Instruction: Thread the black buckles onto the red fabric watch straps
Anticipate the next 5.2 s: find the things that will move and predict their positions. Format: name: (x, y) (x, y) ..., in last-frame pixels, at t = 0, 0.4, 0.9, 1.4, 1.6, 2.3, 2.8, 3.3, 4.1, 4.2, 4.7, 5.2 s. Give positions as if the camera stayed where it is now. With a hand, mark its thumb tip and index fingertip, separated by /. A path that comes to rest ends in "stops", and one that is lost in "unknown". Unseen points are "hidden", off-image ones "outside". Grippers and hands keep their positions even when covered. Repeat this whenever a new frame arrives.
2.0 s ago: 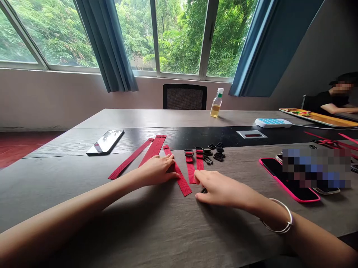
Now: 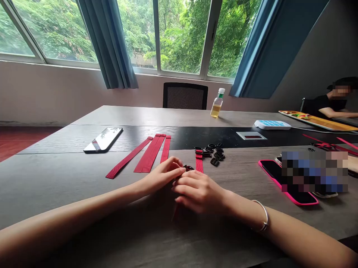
red fabric strap: (177, 201) (175, 199) (193, 199) (198, 197) (197, 196) (199, 192) (187, 194) (188, 185) (190, 180) (190, 178) (192, 170) (193, 172)
black loop buckle: (189, 167) (186, 161) (186, 163) (186, 165) (186, 165) (184, 167) (190, 172) (186, 166) (188, 177) (187, 175) stops
black slider buckle: (185, 167) (183, 171) hidden hidden hidden hidden hidden hidden (180, 188) (181, 186) (178, 185) (178, 181)
left hand: (185, 168)/(180, 170) (183, 169)/(179, 174) (189, 172)/(181, 180) (189, 175)/(180, 178) (190, 176)/(181, 181) (191, 179)/(184, 181) (194, 181)/(184, 182) (188, 172)/(179, 177) (188, 182)/(180, 184) (187, 179)/(179, 183) (186, 176)/(179, 181) (186, 173)/(182, 180)
right hand: (177, 202)/(172, 198) (190, 173)/(183, 173) (187, 173)/(184, 176) (187, 175)/(184, 178) (187, 176)/(187, 181) (186, 177)/(186, 177) (198, 173)/(205, 183) (190, 174)/(193, 178) (200, 174)/(208, 181) (200, 170)/(206, 177) (205, 161)/(204, 166) (191, 179)/(183, 165)

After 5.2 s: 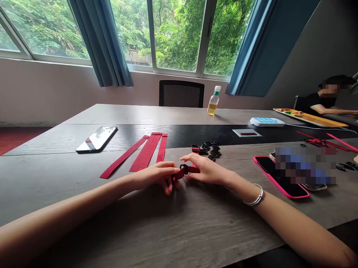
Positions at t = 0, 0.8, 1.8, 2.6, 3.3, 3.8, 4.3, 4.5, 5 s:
red fabric strap: (189, 170) (188, 166) (188, 181) (191, 173) (195, 149) (189, 156) (100, 128) (155, 151) (180, 150)
black loop buckle: (184, 170) (208, 150) hidden hidden hidden hidden hidden hidden hidden
black slider buckle: (174, 179) (171, 173) (175, 175) (182, 171) (204, 146) (193, 155) (192, 159) (207, 156) (209, 158)
left hand: (182, 170)/(179, 178) (178, 165)/(173, 173) (180, 181)/(179, 174) (184, 173)/(176, 177) (172, 156)/(173, 152) (172, 163)/(180, 164) (125, 89)/(128, 97) (164, 124)/(163, 128) (166, 132)/(167, 129)
right hand: (187, 176)/(179, 163) (206, 152)/(208, 149) (196, 158)/(193, 158) (178, 179)/(175, 170) (201, 151)/(200, 143) (191, 161)/(187, 155) (190, 167)/(188, 158) (207, 162)/(201, 156) (206, 163)/(202, 157)

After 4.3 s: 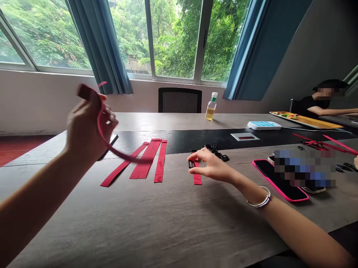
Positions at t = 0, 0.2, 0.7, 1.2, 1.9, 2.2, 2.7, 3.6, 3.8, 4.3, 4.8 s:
red fabric strap: (103, 138) (155, 158) (180, 156) (180, 156) (194, 146) (195, 141) (177, 181) (168, 165) (165, 160) (162, 155) (162, 155)
red fabric strap: (124, 165) (124, 165) (124, 165) (123, 166) (133, 153) (133, 153) (133, 153) (133, 153) (134, 146) (137, 149) (140, 148)
bunch of red fabric straps: (146, 159) (146, 159) (146, 159) (146, 159) (147, 151) (148, 154) (148, 154) (146, 158) (146, 159) (148, 158) (150, 156)
black slider buckle: (191, 165) (206, 161) (209, 163) stops
left hand: (127, 101)/(130, 107) (164, 132)/(163, 135) (166, 138)/(166, 135) (137, 160)/(144, 153) (175, 159)/(173, 146) (192, 150)/(188, 146) (176, 165)/(182, 173) unknown
right hand: (190, 172)/(187, 164) (206, 168)/(200, 162) (206, 168)/(201, 163) (185, 175)/(185, 178) (201, 143)/(204, 143) (204, 141)/(205, 138) (182, 206)/(182, 209) (174, 194)/(170, 181) (170, 182)/(168, 174) (159, 183)/(159, 171) (160, 181)/(159, 168)

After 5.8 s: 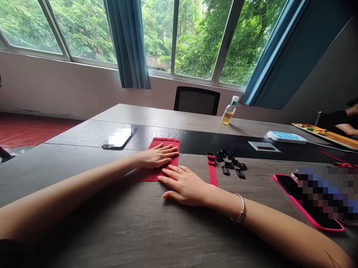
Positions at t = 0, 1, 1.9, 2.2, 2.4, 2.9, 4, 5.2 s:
red fabric strap: (174, 161) (182, 160) stops
red fabric strap: (213, 173) (215, 187) (211, 218) (213, 212) (209, 212) (214, 220) (221, 207) (214, 213)
red fabric strap: (153, 145) (147, 159) stops
black loop buckle: (210, 154) (206, 165) (204, 169) (202, 168) (202, 168) (211, 173) (207, 175) (210, 181)
black slider buckle: (211, 162) hidden (203, 184) (203, 185) (204, 187) (206, 192) hidden (200, 195)
left hand: (170, 159)/(179, 153) (208, 170)/(206, 167) (209, 180)/(209, 189) (211, 182)/(207, 183) (210, 183)/(205, 185) (216, 189)/(210, 189) (211, 178)/(210, 186) (213, 189)/(203, 195)
right hand: (161, 199)/(157, 179) (208, 167)/(202, 166) (208, 177)/(204, 179) (206, 177)/(203, 180) (206, 177)/(203, 180) (214, 179)/(213, 186) (210, 179)/(206, 180) (212, 184)/(215, 190)

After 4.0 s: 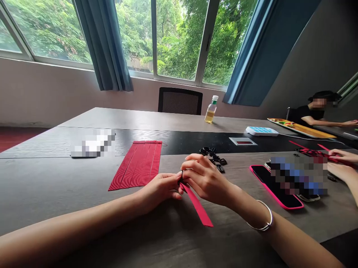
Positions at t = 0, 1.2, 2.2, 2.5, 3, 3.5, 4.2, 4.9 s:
red fabric strap: (196, 205) (189, 211) (184, 200) (187, 179) (197, 171) (183, 181) (185, 213) (188, 186)
black loop buckle: (182, 174) (184, 181) (179, 180) (180, 181) (187, 180) (186, 182) (194, 153) (189, 148)
black slider buckle: hidden (178, 196) (178, 198) (179, 196) (177, 196) (175, 185) (168, 201) (178, 185)
left hand: (184, 176)/(186, 184) (185, 188)/(179, 195) (185, 189)/(179, 194) (185, 188)/(180, 194) (184, 188)/(183, 194) (180, 176)/(184, 187) (175, 198)/(175, 207) (184, 189)/(184, 185)
right hand: (184, 178)/(181, 179) (186, 183)/(189, 188) (182, 183)/(184, 189) (191, 179)/(193, 182) (207, 160)/(208, 165) (187, 190)/(174, 178) (199, 162)/(193, 161) (176, 195)/(174, 181)

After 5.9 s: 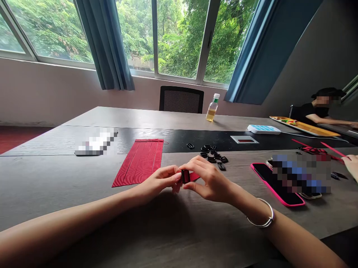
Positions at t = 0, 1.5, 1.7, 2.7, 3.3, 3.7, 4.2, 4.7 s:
red fabric strap: (193, 176) (164, 180) (145, 178) (158, 187) (173, 158) (172, 155) (166, 153) (164, 151)
black slider buckle: (185, 176) (205, 162) (202, 158) (198, 163) stops
left hand: (182, 175)/(178, 183) (162, 154)/(163, 170) (168, 150)/(175, 147) (168, 166)/(171, 164) (171, 173)/(178, 164) (172, 174)/(176, 162) (171, 172)/(173, 161) (171, 172)/(172, 158)
right hand: (182, 186)/(179, 173) (203, 159)/(201, 162) (202, 157)/(199, 159) (166, 243)/(150, 219) (176, 192)/(170, 180) (172, 194)/(169, 177) stops

